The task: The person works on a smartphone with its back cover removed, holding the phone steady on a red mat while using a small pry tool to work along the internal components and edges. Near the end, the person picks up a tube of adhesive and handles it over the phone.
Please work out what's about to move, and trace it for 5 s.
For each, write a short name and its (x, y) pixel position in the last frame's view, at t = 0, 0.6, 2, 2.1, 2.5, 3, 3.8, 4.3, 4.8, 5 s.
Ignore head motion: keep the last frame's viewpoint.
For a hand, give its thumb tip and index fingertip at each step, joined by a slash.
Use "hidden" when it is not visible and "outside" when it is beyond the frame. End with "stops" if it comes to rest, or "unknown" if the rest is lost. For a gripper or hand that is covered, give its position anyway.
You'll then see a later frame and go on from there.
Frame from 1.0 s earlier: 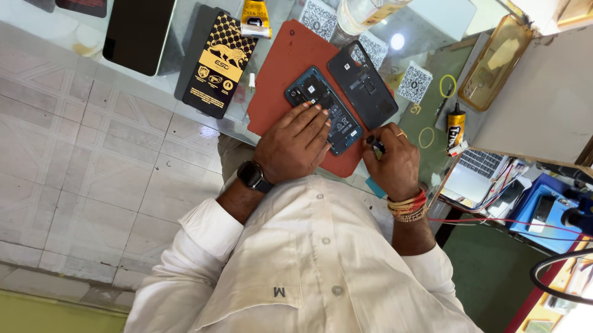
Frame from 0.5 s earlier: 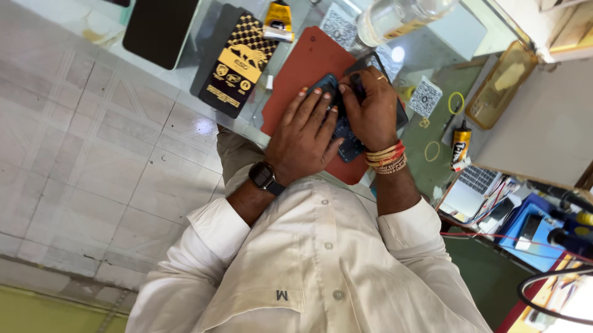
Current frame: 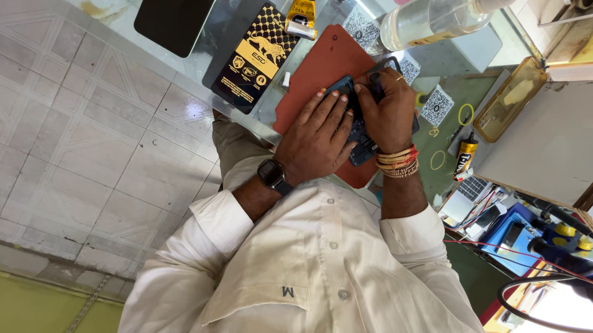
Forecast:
small dark pry tool: (374, 84) (401, 79) (383, 99) (384, 100) hidden hidden hidden hidden hidden (433, 125)
left hand: (354, 143)/(348, 111) (354, 145)/(352, 108) (352, 141)/(359, 112) (352, 140)/(358, 111) (354, 145)/(358, 109) (353, 156)/(354, 116) (350, 164)/(360, 119) (349, 167)/(358, 119) (351, 160)/(359, 121) (353, 161)/(356, 122)
right hand: (360, 87)/(361, 83) (392, 89)/(395, 75) (377, 97)/(407, 83) (376, 96)/(403, 82) (368, 83)/(393, 62) (361, 91)/(380, 58) (377, 81)/(400, 45) (369, 81)/(397, 46) (411, 96)/(458, 74) (425, 124)/(430, 124)

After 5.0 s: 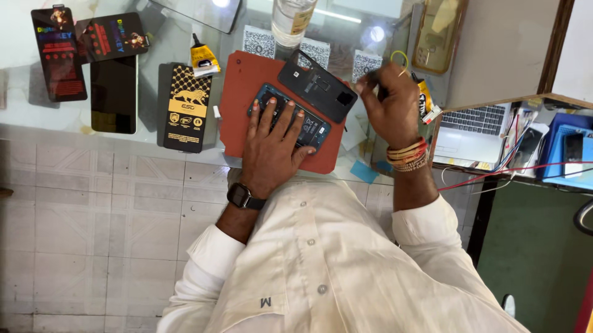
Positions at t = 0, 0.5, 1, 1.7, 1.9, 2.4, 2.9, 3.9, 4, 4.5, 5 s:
small dark pry tool: (370, 81) (346, 105) (343, 100) (300, 155) (370, 97) hidden hidden (384, 107) (384, 107) (384, 107) hidden
yellow and black adhesive tube: (425, 100) (425, 100) (425, 100) (425, 100) (425, 100) (425, 100) (425, 100) (417, 95) (418, 99) (422, 101) (379, 104)
left hand: (314, 148)/(300, 114) (305, 146)/(292, 121) (235, 151)/(223, 138) (262, 166)/(251, 146) (299, 170)/(291, 135) (292, 149)/(288, 118) (288, 145)/(285, 118) (188, 85)/(173, 75) (190, 101)/(177, 89) (256, 125)/(248, 111) (366, 125)/(367, 129)
right hand: (362, 84)/(366, 82) (346, 108)/(348, 102) (343, 100)/(341, 94) (308, 148)/(299, 139) (368, 108)/(367, 93) (358, 103)/(362, 97) (343, 90)/(348, 88) (415, 105)/(421, 99) (425, 108)/(436, 95) (416, 103)/(434, 93) (381, 115)/(382, 108)

